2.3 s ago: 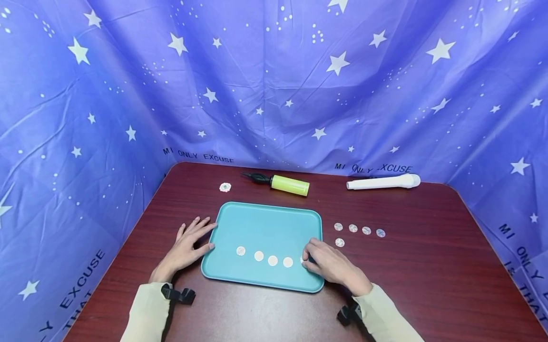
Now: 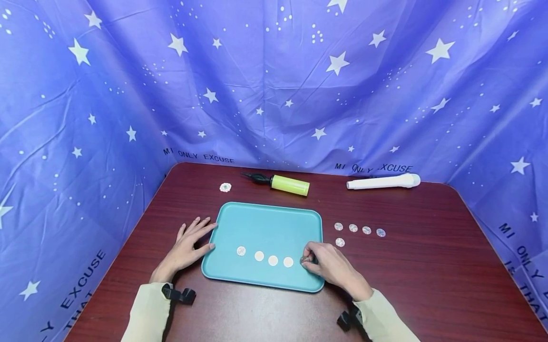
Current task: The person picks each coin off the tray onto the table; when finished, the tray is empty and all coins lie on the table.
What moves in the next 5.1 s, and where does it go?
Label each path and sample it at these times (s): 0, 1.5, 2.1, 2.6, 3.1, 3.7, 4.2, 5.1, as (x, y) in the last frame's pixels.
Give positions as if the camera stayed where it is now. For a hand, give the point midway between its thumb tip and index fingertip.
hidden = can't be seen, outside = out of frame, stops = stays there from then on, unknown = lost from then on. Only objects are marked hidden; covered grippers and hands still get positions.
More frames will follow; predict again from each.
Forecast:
silver coin: (305, 259) (316, 256) (339, 249) (355, 245) stops
right hand: (308, 263) (321, 255) (346, 248) (362, 244) (364, 244) (364, 243) (364, 244) (364, 239)

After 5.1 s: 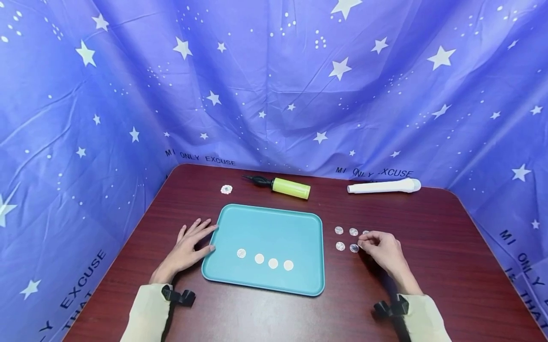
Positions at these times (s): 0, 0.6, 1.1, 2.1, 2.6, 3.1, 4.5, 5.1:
silver coin: (289, 265) (289, 265) (289, 265) (289, 264) (288, 265) (289, 265) (293, 264) (310, 257)
right hand: (364, 243) (345, 242) (310, 254) (291, 269) (292, 267) (292, 268) (297, 264) (315, 256)

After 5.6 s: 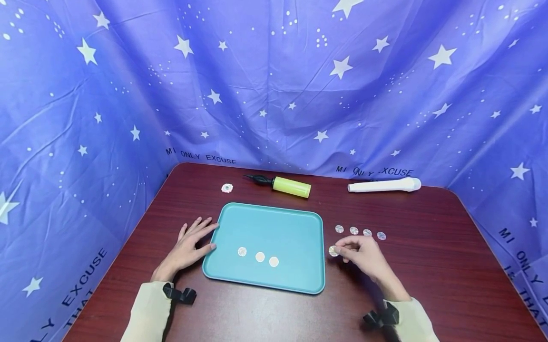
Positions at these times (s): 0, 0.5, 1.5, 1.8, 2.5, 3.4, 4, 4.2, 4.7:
silver coin: (333, 251) (359, 251) (371, 249) stops
right hand: (339, 250) (366, 250) (377, 248) (377, 248) (378, 248) (355, 238) (315, 243) (302, 248) (279, 260)

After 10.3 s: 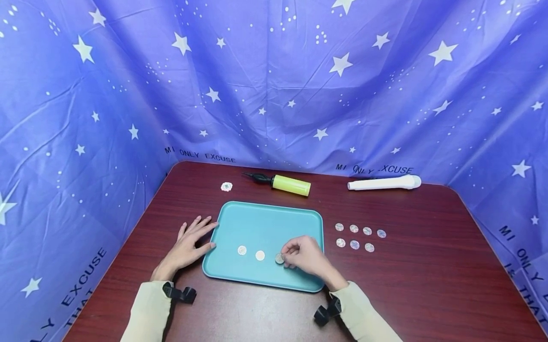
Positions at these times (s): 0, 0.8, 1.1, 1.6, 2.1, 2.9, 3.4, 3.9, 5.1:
silver coin: (280, 258) (311, 251) (328, 248) (356, 246) (383, 248) stops
right hand: (285, 259) (318, 251) (336, 249) (366, 247) (392, 249) (396, 252) (396, 251) (396, 249) (334, 235)

